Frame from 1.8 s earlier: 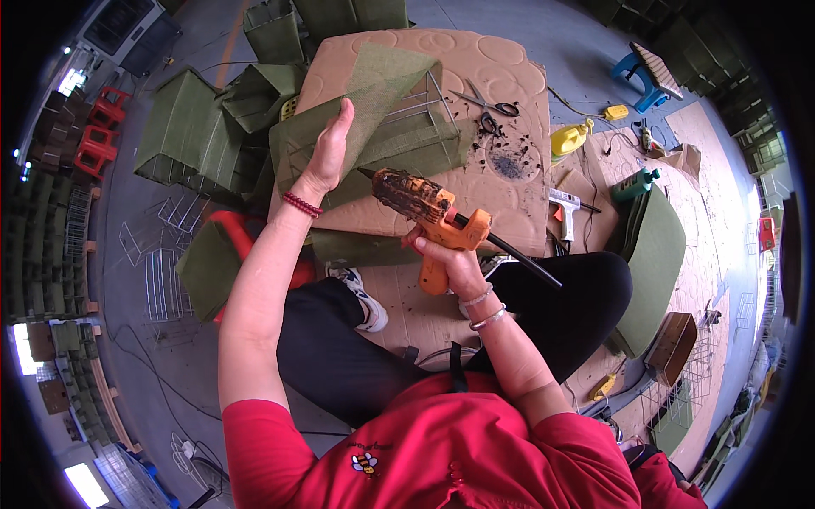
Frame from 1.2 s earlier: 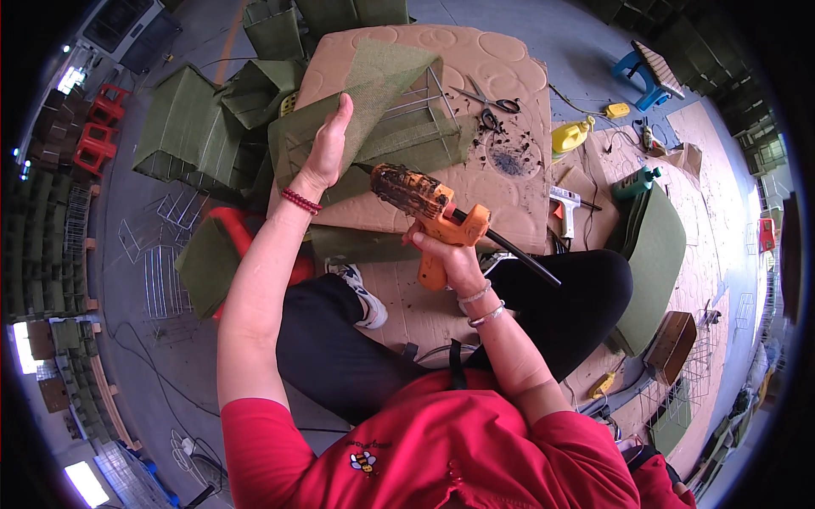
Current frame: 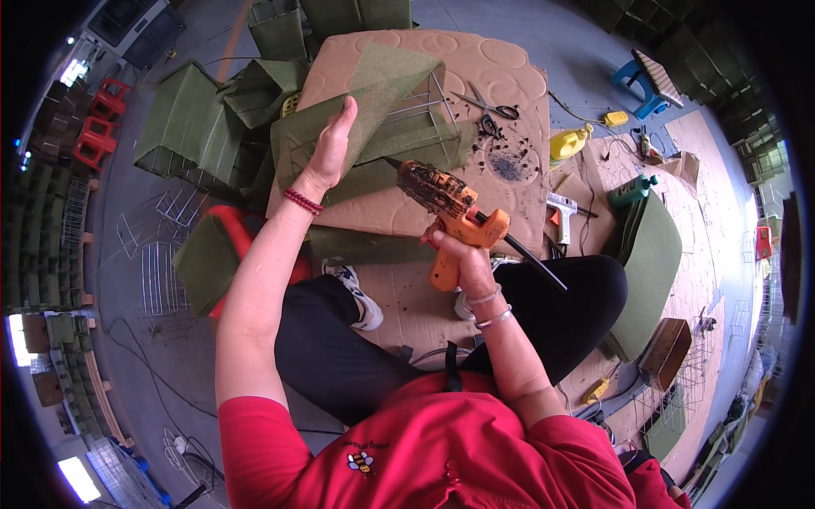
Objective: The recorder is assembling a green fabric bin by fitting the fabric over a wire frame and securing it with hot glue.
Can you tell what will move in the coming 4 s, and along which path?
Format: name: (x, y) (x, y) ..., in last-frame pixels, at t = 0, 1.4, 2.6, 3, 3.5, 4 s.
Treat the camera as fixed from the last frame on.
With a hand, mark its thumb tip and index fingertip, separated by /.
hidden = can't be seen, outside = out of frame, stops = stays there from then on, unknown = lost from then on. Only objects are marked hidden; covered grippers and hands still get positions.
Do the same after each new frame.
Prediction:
orange hot glue gun: (455, 211) (490, 203) (512, 203) (495, 205) (476, 208) (467, 208)
right hand: (435, 236)/(436, 218) (468, 227)/(470, 210) (489, 224)/(493, 211) (474, 226)/(477, 213) (456, 231)/(457, 214) (446, 232)/(448, 215)

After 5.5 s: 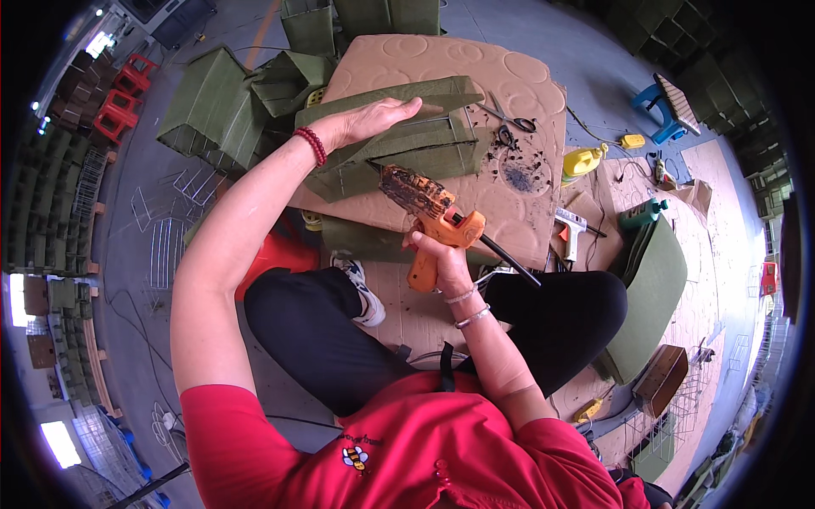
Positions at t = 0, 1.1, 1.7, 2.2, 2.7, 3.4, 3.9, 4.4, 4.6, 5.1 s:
orange hot glue gun: (432, 210) (414, 209) (400, 211) (389, 211) (384, 210) (390, 212) (405, 212) (417, 212) (418, 212) (409, 211)
right hand: (414, 236)/(417, 220) (398, 235)/(399, 221) (385, 240)/(388, 223) (374, 240)/(376, 226) (369, 239)/(372, 227) (375, 239)/(378, 226) (389, 239)/(391, 225) (398, 238)/(402, 224) (398, 239)/(400, 224) (390, 238)/(394, 221)

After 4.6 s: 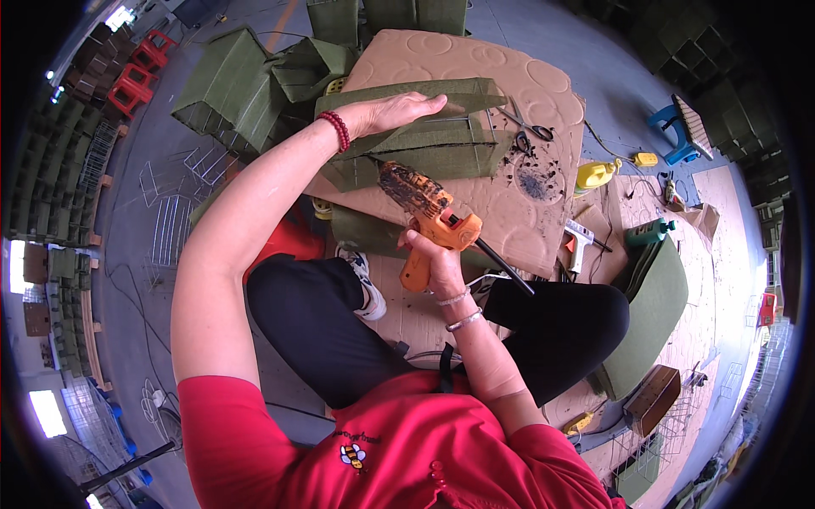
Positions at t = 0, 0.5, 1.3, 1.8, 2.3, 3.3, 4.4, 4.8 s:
orange hot glue gun: (430, 209) (421, 208) (440, 209) (510, 229) (550, 187) (551, 205) stops
left hand: (448, 100)/(445, 112) (447, 100)/(441, 111) (446, 100)/(440, 109) (445, 102)/(451, 114) (451, 113)/(452, 119) (439, 157)/(467, 129) (437, 165)/(452, 152) (437, 163)/(450, 150)
right hand: (408, 235)/(412, 220) (401, 233)/(405, 216) (418, 231)/(422, 217) (484, 246)/(492, 231) (546, 210)/(570, 193) (483, 144)/(483, 144) (479, 141)/(478, 142) (485, 151)/(483, 158)

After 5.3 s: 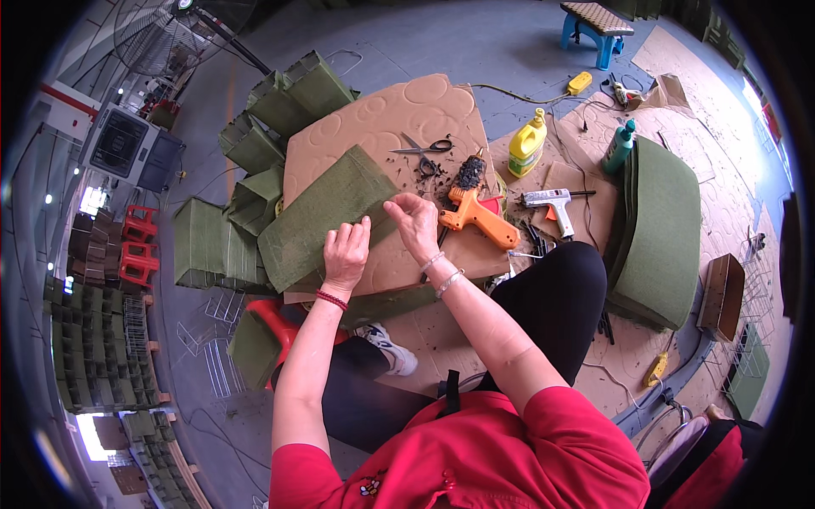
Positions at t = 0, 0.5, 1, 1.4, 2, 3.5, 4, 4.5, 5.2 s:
left hand: (363, 235)/(366, 218) (367, 231)/(369, 216) (374, 235)/(372, 232) (376, 232)/(374, 238) (379, 234)/(378, 230) (354, 238)/(373, 253) (355, 236)/(374, 250) (333, 247)/(360, 267) (340, 246)/(365, 262)
right hand: (386, 205)/(394, 204) (390, 199)/(394, 202) (355, 195)/(351, 160) (363, 204)/(358, 161) (369, 173)/(368, 143) (337, 196)/(327, 160) (340, 196)/(329, 162) (327, 206)/(317, 175) (323, 206)/(317, 175)

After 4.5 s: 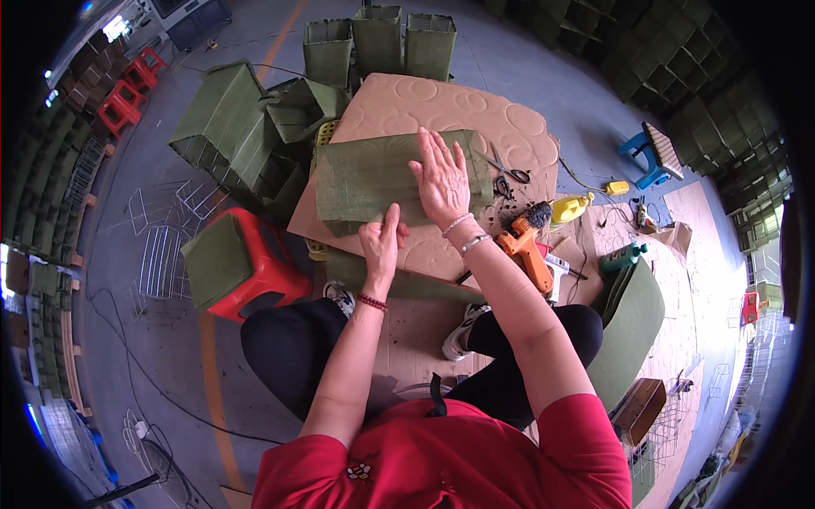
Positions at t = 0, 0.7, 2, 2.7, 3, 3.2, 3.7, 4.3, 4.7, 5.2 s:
left hand: (393, 205)/(403, 238) (393, 207)/(404, 235) (366, 210)/(386, 233) (332, 216)/(345, 236) (330, 217)/(345, 232) (328, 215)/(344, 233) (333, 214)/(344, 235) (358, 200)/(339, 167) (353, 213)/(356, 177) (394, 214)/(377, 156)
right hand: (411, 163)/(422, 129) (407, 161)/(420, 129) (360, 165)/(375, 129) (357, 167)/(374, 133) unknown

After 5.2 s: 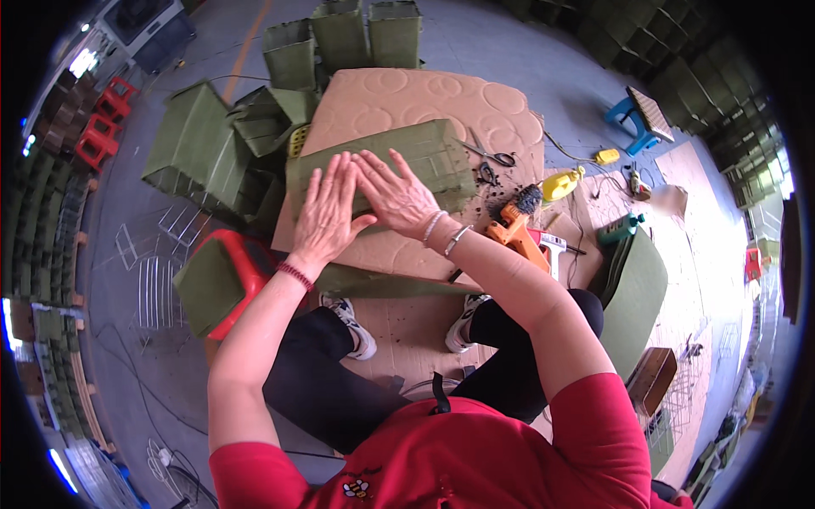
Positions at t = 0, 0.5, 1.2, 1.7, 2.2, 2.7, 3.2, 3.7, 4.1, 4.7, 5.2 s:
green fabric bin with wire frame: (381, 174) (378, 177) (382, 171) (380, 172) (380, 173) (379, 174) (354, 145) (400, 164) (405, 164) (366, 163) (381, 161)
orange hot glue gun: (514, 227) (514, 227) (514, 227) (514, 227) (514, 227) (514, 227) (514, 227) (514, 227) (513, 226) (508, 224) (571, 197)
left hand: (377, 220)/(352, 162) (370, 216)/(355, 164) (370, 214)/(355, 167) (358, 218)/(349, 175) (355, 219)/(343, 169) (290, 212)/(295, 208) (330, 110)/(325, 124) (426, 210)/(397, 197) (426, 191)/(405, 188) (403, 200)/(385, 186) (338, 151)/(303, 125)
right hand: (363, 216)/(354, 166) (416, 204)/(415, 152) unknown

